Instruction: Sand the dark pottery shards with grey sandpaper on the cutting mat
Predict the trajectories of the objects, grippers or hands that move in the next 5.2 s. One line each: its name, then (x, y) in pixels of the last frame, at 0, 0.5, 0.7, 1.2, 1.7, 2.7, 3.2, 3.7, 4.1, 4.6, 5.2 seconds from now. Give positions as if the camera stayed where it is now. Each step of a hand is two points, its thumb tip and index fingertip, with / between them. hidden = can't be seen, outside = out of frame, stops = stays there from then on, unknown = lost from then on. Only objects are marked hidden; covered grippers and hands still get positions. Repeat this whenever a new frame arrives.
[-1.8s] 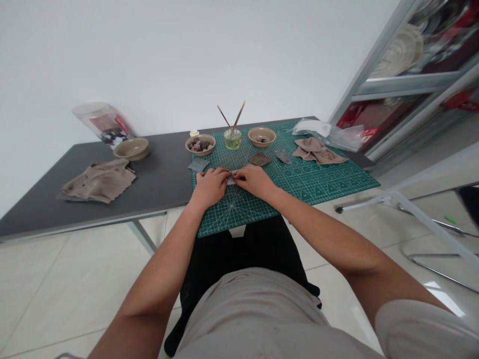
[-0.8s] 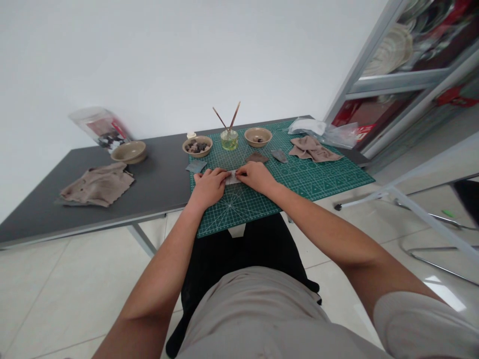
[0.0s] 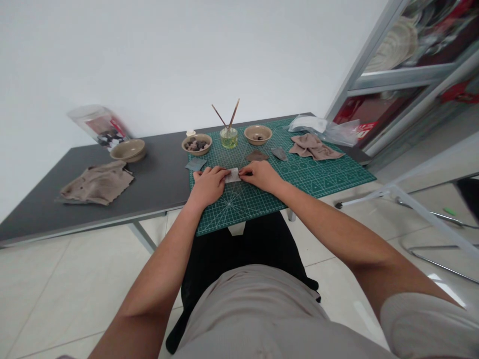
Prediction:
small dark pottery shard: (239, 175) (236, 176) (234, 172) (235, 175) (230, 178) (239, 173) (237, 176) (234, 175) (234, 172) (239, 174) (237, 177)

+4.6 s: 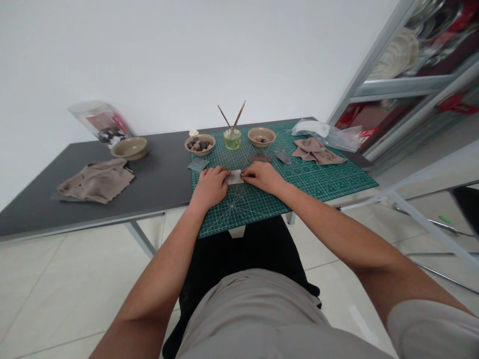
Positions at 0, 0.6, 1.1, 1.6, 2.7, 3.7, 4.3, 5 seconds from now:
small dark pottery shard: (242, 176) (240, 179) (240, 178) (235, 178) (232, 179) (240, 174) stops

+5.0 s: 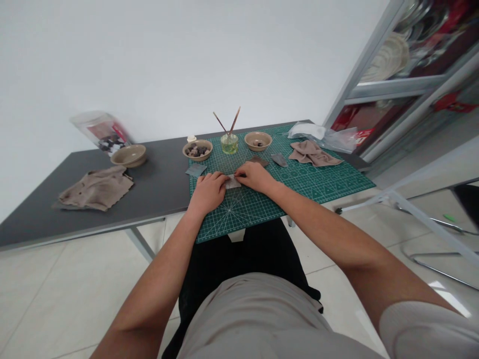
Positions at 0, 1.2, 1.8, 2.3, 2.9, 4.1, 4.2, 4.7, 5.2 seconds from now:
worn grey sandpaper piece: (231, 182) (232, 183) (232, 183) (232, 184) (232, 183) (227, 184) (226, 182) (228, 181) (240, 169)
small dark pottery shard: (235, 177) (232, 175) (233, 175) (232, 176) (234, 177) (224, 174) (218, 172) (214, 173) (220, 177)
left hand: (225, 184)/(231, 179) (224, 184)/(230, 180) (224, 185)/(231, 182) (224, 185)/(231, 182) (224, 185)/(231, 182) (222, 176)/(220, 179) (219, 172)/(216, 175) (215, 173)/(211, 172) (221, 179)/(219, 178)
right hand: (237, 178)/(235, 179) (235, 177)/(232, 177) (234, 178)/(231, 179) (234, 179)/(231, 179) (236, 180)/(233, 180) (226, 180)/(223, 169) (226, 184)/(223, 169) (227, 187)/(224, 174) (238, 170)/(237, 167)

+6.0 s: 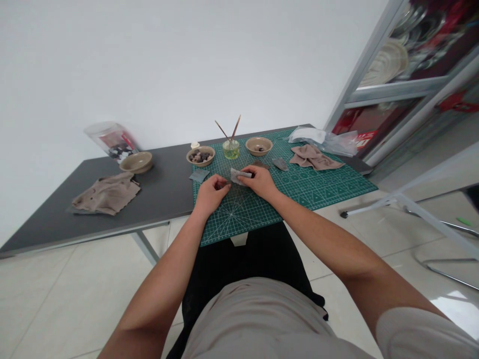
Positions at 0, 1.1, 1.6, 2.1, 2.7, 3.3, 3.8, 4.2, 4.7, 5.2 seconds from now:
worn grey sandpaper piece: (239, 177) (242, 167) (231, 178) (231, 179) (233, 179) (234, 181) (234, 179) (232, 178) (233, 178) (237, 173)
right hand: (238, 177)/(239, 176) (241, 173)/(243, 167) (225, 178)/(233, 169) (223, 180)/(229, 178) (225, 182)/(229, 179) (227, 180)/(230, 178) (229, 177)/(232, 173) (223, 180)/(227, 181) (224, 183)/(228, 182) (226, 174)/(230, 176)

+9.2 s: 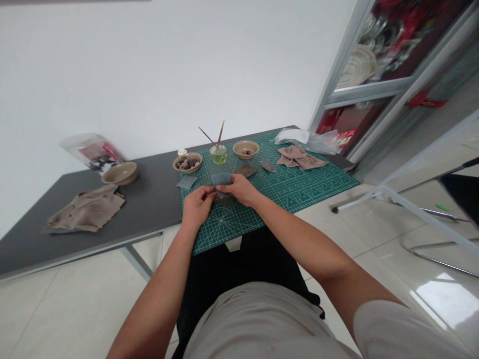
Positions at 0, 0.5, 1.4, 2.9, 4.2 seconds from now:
worn grey sandpaper piece: (222, 182) (226, 174) (216, 177) hidden (212, 179)
small grey sandpaper square: (186, 182) (186, 182) (186, 182) (185, 183) (214, 195)
small dark pottery shard: (215, 191) (210, 188) (200, 188) (179, 189) (211, 194)
left hand: (213, 193)/(216, 196) (208, 189)/(208, 191) (200, 190)/(201, 189) (179, 189)/(176, 192) (210, 196)/(214, 192)
right hand: (213, 190)/(216, 185) (218, 174)/(221, 176) (210, 172)/(210, 165) (189, 184)/(193, 185) (217, 194)/(212, 191)

